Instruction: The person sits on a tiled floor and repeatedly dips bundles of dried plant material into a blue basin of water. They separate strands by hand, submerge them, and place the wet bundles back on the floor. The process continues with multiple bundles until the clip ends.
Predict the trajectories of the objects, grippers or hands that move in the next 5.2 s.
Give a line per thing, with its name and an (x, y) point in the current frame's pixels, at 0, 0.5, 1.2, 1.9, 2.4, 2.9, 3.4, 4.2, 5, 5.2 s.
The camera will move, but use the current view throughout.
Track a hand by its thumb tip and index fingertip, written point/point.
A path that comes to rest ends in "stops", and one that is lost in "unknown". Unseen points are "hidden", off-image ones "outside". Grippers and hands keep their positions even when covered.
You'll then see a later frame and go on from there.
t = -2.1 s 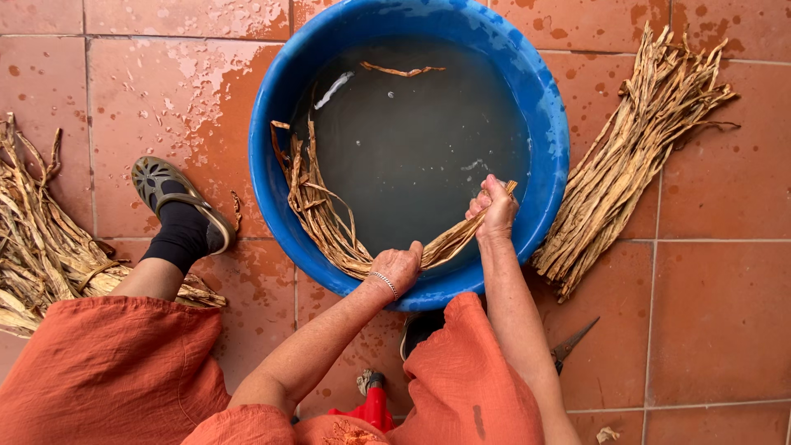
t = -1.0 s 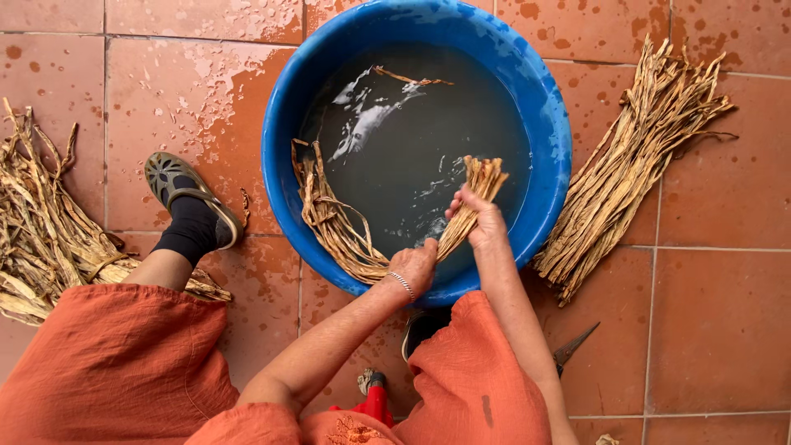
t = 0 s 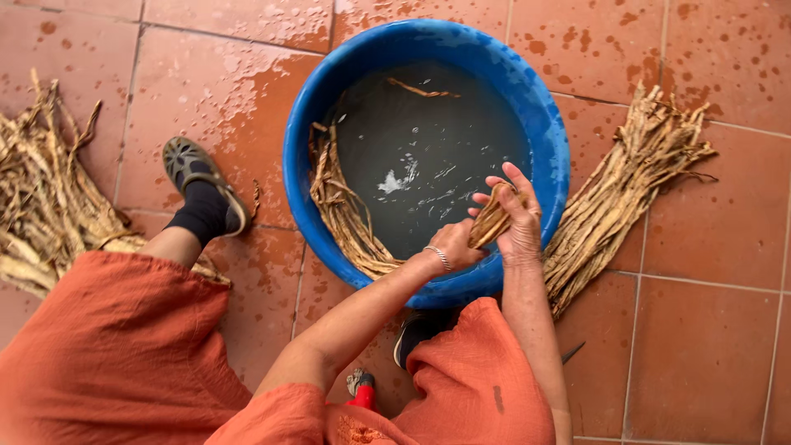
loose bunch of dried plant strands: (381, 263) (385, 267) (406, 255) (520, 229) (473, 233) (500, 226) (529, 240) (473, 234) (428, 235) (437, 251)
left hand: (487, 255)/(478, 239) (479, 254)/(474, 252) (463, 258)/(462, 247) (388, 208)/(387, 206) (386, 235)/(383, 220) (427, 259)/(434, 178) (460, 232)/(465, 220) (429, 207)/(424, 194) (389, 216)/(388, 212) (412, 209)/(407, 197)
right hand: (504, 192)/(508, 171) (510, 183)/(498, 208) (580, 196)/(566, 215) (751, 232)/(728, 244) (583, 204)/(565, 219) (682, 191)/(648, 213) outside/(750, 261) (597, 277)/(586, 280) (494, 292)/(500, 297) (488, 329)/(493, 325)

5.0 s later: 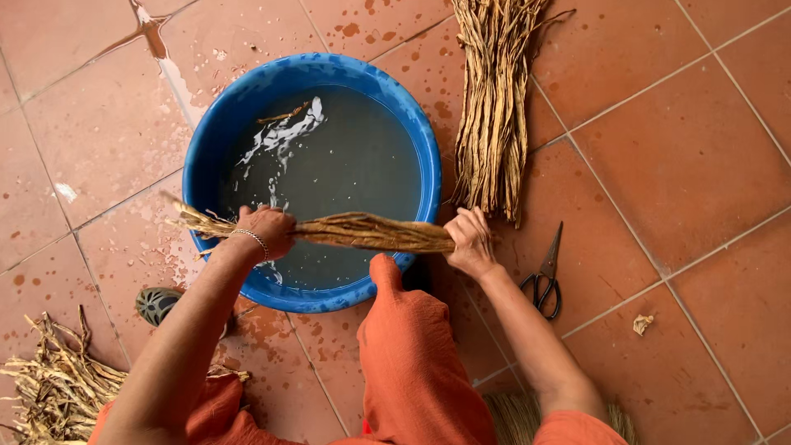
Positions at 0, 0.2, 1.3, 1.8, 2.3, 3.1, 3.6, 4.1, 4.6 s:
loose bunch of dried plant strands: (340, 230) (354, 237) (505, 105) hidden hidden hidden hidden hidden hidden
left hand: (290, 238)/(292, 236) (307, 221)/(300, 215) (353, 236)/(354, 223) (354, 247)/(354, 235) (347, 249)/(347, 238) (323, 267)/(325, 261) (323, 264)/(324, 259) (322, 258)/(324, 254) (319, 213)/(328, 222)
right hand: (443, 235)/(448, 236) (450, 270)/(453, 263) (490, 164)/(501, 151) (463, 190)/(476, 158) (489, 182)/(492, 174) (466, 150)/(530, 137) (467, 173)/(493, 125) (458, 139)/(470, 121) (343, 192)/(349, 184)

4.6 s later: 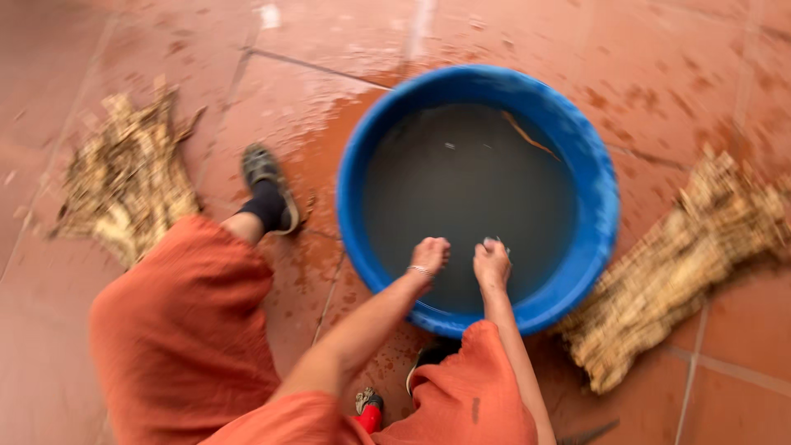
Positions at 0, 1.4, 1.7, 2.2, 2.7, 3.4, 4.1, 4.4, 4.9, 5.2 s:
small tied bundle of dried stalks: hidden (166, 248) (166, 248) (166, 248) (188, 244) (143, 245) (356, 136) (406, 141) (423, 118) (423, 117)
left hand: (447, 240)/(445, 252) (489, 249)/(495, 232) (348, 78)/(345, 67) (239, 243)/(224, 257) (250, 248)/(235, 258) (184, 238)/(175, 242) (396, 134)/(391, 136) (460, 155)/(442, 159) (458, 144)/(447, 120) (434, 137)/(444, 85)
right hand: (479, 242)/(488, 239) (517, 286)/(523, 260) (535, 248)/(547, 231) (521, 223)/(530, 204) (516, 259)/(525, 240) (510, 253)/(520, 234) (488, 266)/(496, 247) (490, 274)/(498, 255) (491, 231)/(501, 226) (489, 240)/(498, 236)

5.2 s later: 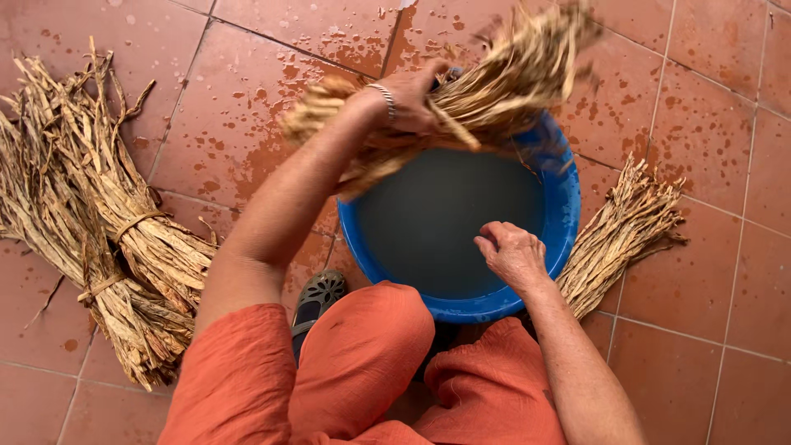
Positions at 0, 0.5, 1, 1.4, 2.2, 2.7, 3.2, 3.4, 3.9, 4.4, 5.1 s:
small tied bundle of dried stalks: (445, 114) (393, 146) (379, 127) (383, 121) (399, 125) (409, 127) (418, 112) stops
thick tied bundle of dried stalks: (77, 253) (77, 253) (77, 253) (77, 253) (77, 253) (77, 253) (77, 253) (77, 253) (77, 253) (79, 250) (201, 56)
left hand: (435, 133)/(440, 77) (385, 181)/(413, 141) (377, 123)/(398, 102) (375, 134)/(402, 104) unknown
right hand: (478, 239)/(484, 234) (477, 246)/(483, 237) (480, 253)/(486, 244) (481, 255)/(486, 246) (487, 253)/(492, 245) (486, 255)/(491, 245) (494, 255)/(499, 244) (501, 252)/(506, 240) (523, 249)/(531, 239) (518, 247)/(528, 234) (492, 246)/(497, 233)

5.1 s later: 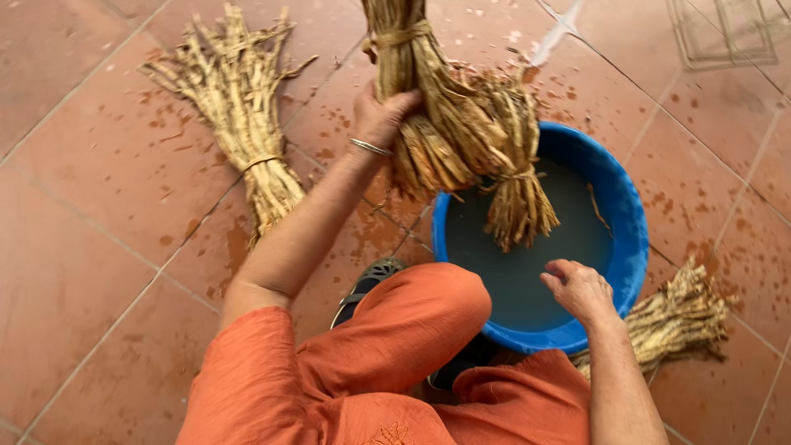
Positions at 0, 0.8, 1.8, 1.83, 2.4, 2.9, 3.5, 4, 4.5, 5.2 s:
thick tied bundle of dried stalks: (402, 43) (459, 127) (471, 119) (469, 121) (475, 116) (471, 119) (480, 120) (469, 119) (471, 126) (484, 120)
left hand: (416, 95)/(403, 77) (473, 194)/(446, 180) (479, 169)/(458, 145) (479, 169)/(456, 144) (482, 165)/(471, 124) (482, 174)/(464, 108) (483, 155)/(470, 115) (487, 180)/(489, 132) (479, 168)/(490, 127) (280, 163)/(225, 172)
right hand: (545, 278)/(551, 268) (555, 203)/(553, 212) (545, 229)/(545, 232) (544, 241)/(545, 242) (583, 190)/(565, 172) (550, 276)/(540, 271) (565, 283)/(556, 288) (550, 197)/(543, 189) (574, 204)/(564, 191) (535, 215)/(542, 209)

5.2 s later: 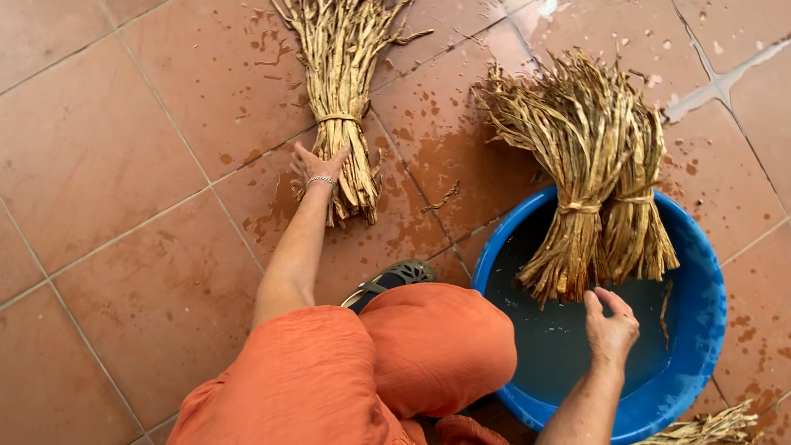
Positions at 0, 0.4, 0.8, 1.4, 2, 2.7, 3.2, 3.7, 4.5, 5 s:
long tied bundle of dried stalks: (339, 99) (326, 104) (334, 109) (504, 147) (709, 274) (773, 387) (744, 399) (687, 389) (670, 381) (686, 396)
left hand: (348, 149)/(295, 141) (354, 167)/(303, 146) (344, 176)/(328, 157) (479, 222)/(491, 178) (589, 338)/(622, 267) (618, 375)/(643, 295) (571, 367)/(607, 307) (576, 314)/(561, 302) (581, 338)/(571, 329) (586, 344)/(569, 332)
right hand: (590, 295)/(600, 292) (585, 302)/(595, 297) (555, 276)/(562, 270) (485, 250)/(564, 188) (646, 262)/(690, 250) (679, 364)/(666, 321) (649, 383)/(644, 343) (652, 391)/(622, 349) (623, 364)/(616, 375) (640, 384)/(640, 393)

